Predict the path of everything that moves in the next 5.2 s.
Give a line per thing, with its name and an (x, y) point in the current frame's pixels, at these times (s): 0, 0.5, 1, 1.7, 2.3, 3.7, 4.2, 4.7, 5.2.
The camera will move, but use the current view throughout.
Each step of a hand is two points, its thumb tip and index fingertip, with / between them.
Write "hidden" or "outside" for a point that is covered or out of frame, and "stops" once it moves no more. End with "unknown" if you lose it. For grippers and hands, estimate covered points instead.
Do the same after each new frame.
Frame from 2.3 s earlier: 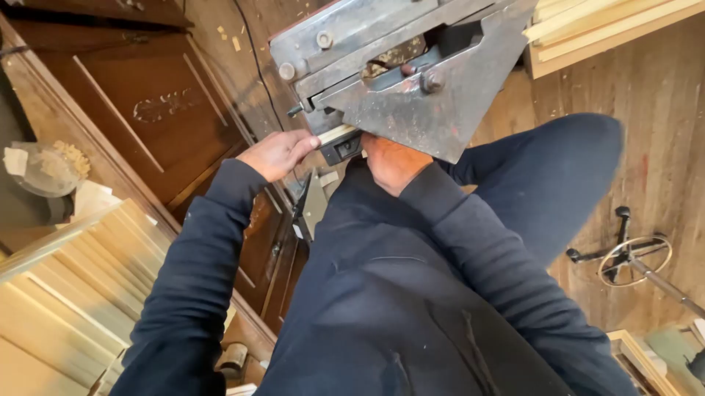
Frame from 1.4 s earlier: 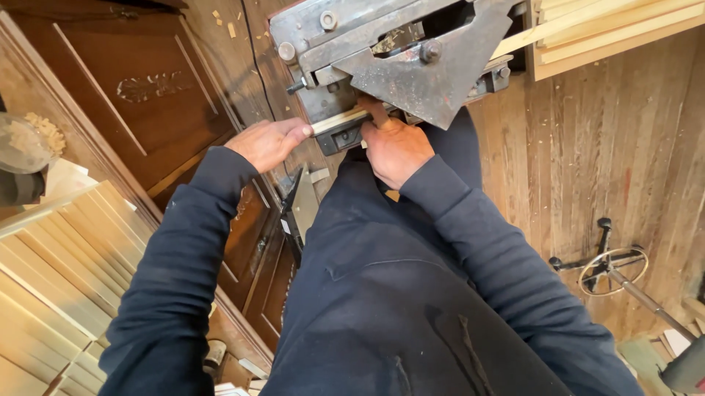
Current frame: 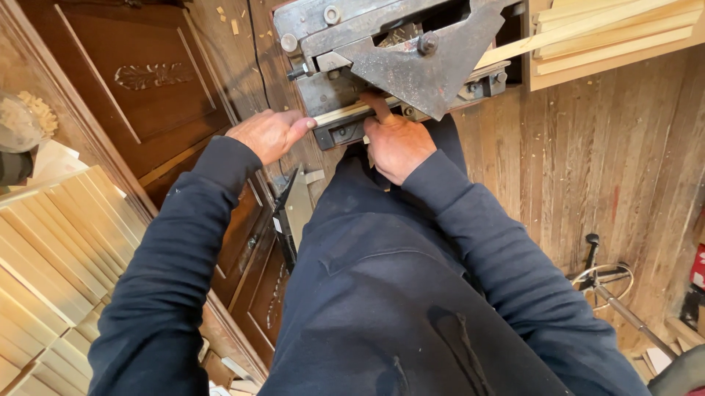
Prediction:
short pale wooden strip: (337, 114) (338, 115) (338, 114) (336, 116) (337, 115) (338, 114) (337, 115) (256, 175) (309, 227)
left hand: (312, 124)/(300, 133) (312, 122)/(303, 130) (313, 123)/(303, 130) (311, 122)/(301, 128) (311, 121)/(300, 129) (313, 126)/(300, 134) (309, 122)/(297, 131) (234, 174)/(269, 206) (288, 231)/(331, 251)
right hand: (373, 144)/(376, 135) (373, 145)/(373, 135) (373, 144)/(375, 134) (371, 147)/(373, 134) (371, 145)/(372, 133) (369, 141)/(372, 131) (373, 142)/(372, 132) (377, 149)/(364, 140) (395, 153)/(372, 145)

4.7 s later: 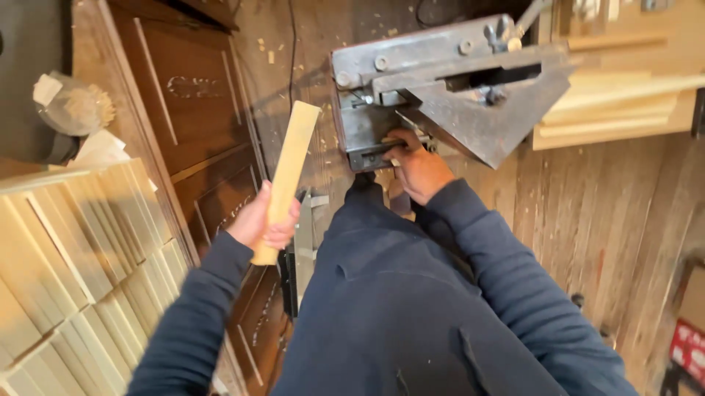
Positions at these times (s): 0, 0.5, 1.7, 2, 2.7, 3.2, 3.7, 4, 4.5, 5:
short pale wooden strip: (285, 183) (329, 235) (418, 226) (455, 236) (540, 217) (569, 210) (574, 165) (564, 158) (560, 152) (593, 173)
short pale wooden strip: hidden hidden (454, 222) (498, 245) (621, 133) (630, 127) hidden hidden hidden hidden
long pale wooden strip: (633, 90) (633, 90) (633, 90) (633, 90) (633, 90) (633, 90) outside outside outside outside
small pencil: hidden (411, 170) (452, 257) (514, 208) (603, 137) hidden hidden hidden hidden (564, 130)
left hand: (265, 180)/(293, 213) (309, 239)/(348, 261) (423, 260)/(425, 273) (444, 276)/(446, 270) (527, 244)/(522, 230) (540, 220)/(538, 213) (542, 166)/(549, 141) (532, 164)/(533, 137) (527, 156)/(524, 144) (555, 156)/(551, 144)
right hand: (399, 169)/(388, 160) (414, 174)/(394, 166) (453, 236)/(435, 237) (457, 270)/(439, 262) (616, 128)/(604, 134) (607, 148)/(603, 164) (627, 119)/(622, 101) (624, 124)/(597, 117) (615, 127)/(604, 130) (558, 134)/(564, 138)

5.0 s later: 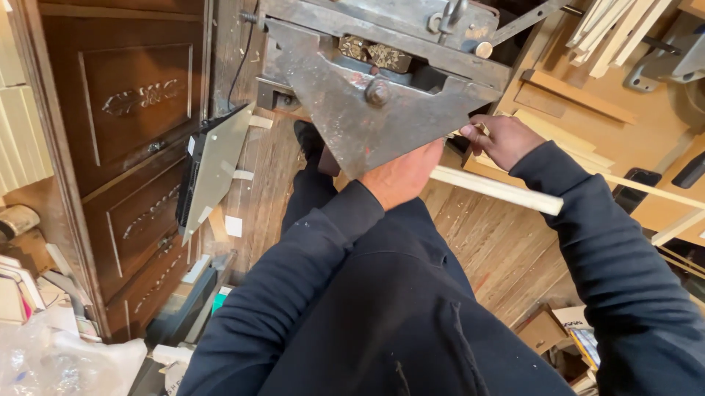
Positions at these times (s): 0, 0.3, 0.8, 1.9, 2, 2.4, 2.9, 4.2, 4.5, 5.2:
short pale wooden strip: (463, 179) (461, 175) (459, 175) (463, 168) (462, 166) (463, 163) (461, 153) (285, 254) (248, 231) (181, 67)
long pale wooden strip: (617, 180) (612, 181) (610, 180) (620, 177) (620, 173) (618, 176) (613, 168) (497, 218) (417, 243) (409, 233)
small pencil: (474, 130) hidden hidden (469, 119) (468, 117) (471, 116) (475, 114) (417, 203) (368, 211) (346, 204)
left hand: (437, 144)/(441, 130) (428, 149)/(441, 119) (430, 154)/(442, 124) (433, 143)/(443, 118) (432, 144)/(444, 117) (432, 139)/(443, 119) (433, 136)/(434, 121) (273, 203)/(269, 191) (224, 183)/(225, 176) (217, 148)/(224, 145)
right hand: (464, 130)/(472, 140) (463, 129)/(473, 141) (461, 131)/(468, 139) (459, 121)/(462, 122) (459, 118)/(466, 121) (461, 121)/(466, 122) (458, 117)/(461, 123) (411, 188)/(412, 176) (361, 193)/(362, 182) (339, 187)/(342, 176)

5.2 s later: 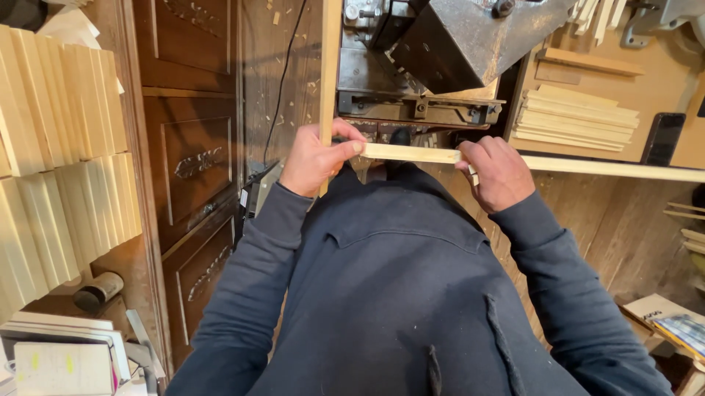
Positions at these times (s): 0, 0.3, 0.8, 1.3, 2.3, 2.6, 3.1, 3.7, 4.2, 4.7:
short pale wooden strip: (328, 82) (350, 74) (355, 91) (318, 77) (331, 89) (226, 48) (234, 77) (261, 94) (243, 70) (227, 49)
long pale wooden strip: (562, 165) (561, 158) (559, 160) (558, 159) (547, 169) (525, 108) (569, 140) (592, 133) (561, 109) (555, 76)
small pencil: (471, 174) (469, 173) (469, 170) (468, 171) (446, 165) (500, 119) (503, 150) (540, 151) (542, 132) hidden
left hand: (359, 145)/(361, 144) (356, 145)/(353, 145) (360, 148)/(363, 133) (355, 142)/(359, 142) (344, 143)/(336, 139) (276, 88)/(264, 88) (278, 112)/(275, 104) (308, 122)/(302, 116) (294, 104)/(290, 97) (278, 77)/(274, 76)
right hand: (460, 162)/(463, 150) (455, 160)/(460, 152) (459, 160)/(458, 149) (455, 159)/(459, 149) (437, 159)/(440, 148) (497, 111)/(494, 104) (508, 142)/(496, 130) (539, 144)/(522, 127) (527, 121)/(520, 102) (519, 99)/(511, 79)

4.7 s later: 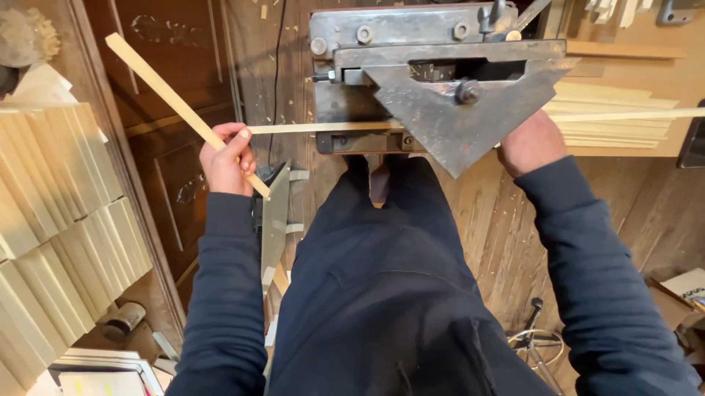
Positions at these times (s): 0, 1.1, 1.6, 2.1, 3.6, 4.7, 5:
short pale wooden strip: (187, 114) (287, 100) (239, 80) (292, 130) (310, 130) (311, 127) (315, 122)
long pale wooden strip: (540, 119) (536, 131) (532, 133) (533, 125) (487, 154) (471, 155) (480, 147)
left hand: (245, 132)/(241, 130) (253, 139)/(250, 120) (244, 146)/(236, 124) (270, 141)/(282, 126) (249, 134)/(215, 110) (242, 125)/(235, 113) (245, 117)/(242, 107)
right hand: (505, 136)/(495, 115) (485, 139)/(466, 109) (484, 137)/(470, 109) (484, 137)/(476, 109) (381, 152)/(356, 134) (362, 142)/(358, 134) (361, 142)/(356, 134)

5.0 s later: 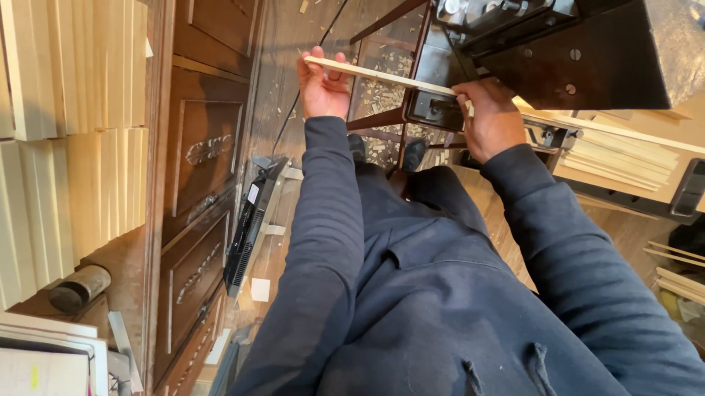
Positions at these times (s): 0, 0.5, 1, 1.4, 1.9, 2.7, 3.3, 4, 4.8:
short pale wooden strip: (399, 80) (398, 78) (400, 75) (409, 68) (417, 63) (426, 62) (424, 63) (412, 58) (409, 55)
long pale wooden strip: (575, 122) (575, 120) (578, 116) (587, 105) (617, 96) (595, 88) (587, 89) stops
small pencil: (468, 108) (469, 107) (472, 105) (477, 103) (482, 108) (495, 103) (434, 35) (459, 64) (458, 65)
left hand: (310, 68)/(307, 58) (310, 65)/(307, 55) (312, 64)/(310, 55) (323, 74)/(324, 75) (480, 103)/(498, 90) (472, 107)/(486, 105) (435, 35)/(436, 26) (453, 62)/(458, 57) (457, 66)/(453, 61)
right hand: (461, 99)/(458, 91) (464, 98)/(459, 87) (477, 114)/(464, 80) (484, 112)/(472, 71) (484, 116)/(486, 68) (479, 108)/(484, 64) (480, 113)/(481, 64) (470, 120)/(481, 64) (469, 119)/(482, 63)

